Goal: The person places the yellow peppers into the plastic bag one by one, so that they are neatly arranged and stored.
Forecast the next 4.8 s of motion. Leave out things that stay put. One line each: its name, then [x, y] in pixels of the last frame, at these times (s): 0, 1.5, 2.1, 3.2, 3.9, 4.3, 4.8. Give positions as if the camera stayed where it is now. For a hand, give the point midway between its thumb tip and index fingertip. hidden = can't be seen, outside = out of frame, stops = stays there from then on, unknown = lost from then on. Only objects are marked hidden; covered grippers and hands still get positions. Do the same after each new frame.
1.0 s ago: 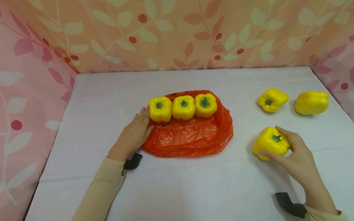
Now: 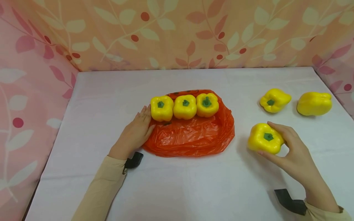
yellow bell pepper: [265, 139] [215, 133] [192, 134] [167, 135] [168, 133] [165, 133] [163, 131]
right hand: [263, 138] [213, 135] [187, 137] [162, 137] [168, 133] stops

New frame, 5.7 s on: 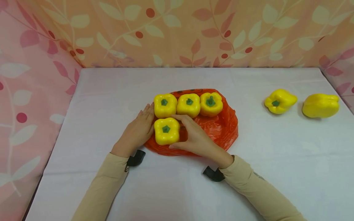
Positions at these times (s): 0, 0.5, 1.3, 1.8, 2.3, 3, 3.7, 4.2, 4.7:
right hand: [169, 131] [170, 132] [193, 128] [216, 123] [234, 115] [259, 105] [282, 96] [289, 94] [294, 92]

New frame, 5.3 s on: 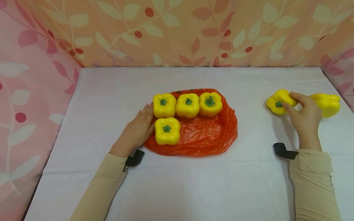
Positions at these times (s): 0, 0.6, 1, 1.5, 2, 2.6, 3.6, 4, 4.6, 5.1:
yellow bell pepper: [282, 102] [274, 101] [263, 103] [264, 102] [265, 102] [264, 101] [260, 99] [257, 99] [248, 102] [239, 106]
right hand: [291, 96] [284, 96] [277, 96] [278, 94] [278, 96] [271, 97] [268, 96] [265, 98] [257, 102] [247, 108]

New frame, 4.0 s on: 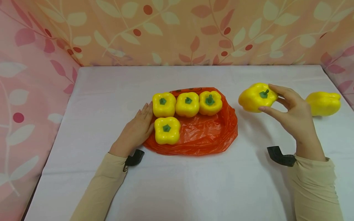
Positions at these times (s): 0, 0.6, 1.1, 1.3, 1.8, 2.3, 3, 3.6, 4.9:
yellow bell pepper: [257, 98] [249, 101] [240, 105] [236, 108] [226, 115] [215, 122] [200, 132] [195, 131] [192, 129]
right hand: [266, 96] [258, 100] [247, 107] [244, 110] [235, 118] [222, 125] [204, 134] [198, 132] [199, 130]

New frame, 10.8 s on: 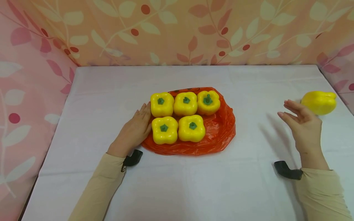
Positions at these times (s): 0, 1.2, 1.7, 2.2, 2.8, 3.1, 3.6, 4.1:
yellow bell pepper: [319, 103] [319, 103] [319, 103] [313, 103] [308, 103] [293, 102] stops
right hand: [284, 107] [337, 101] unknown

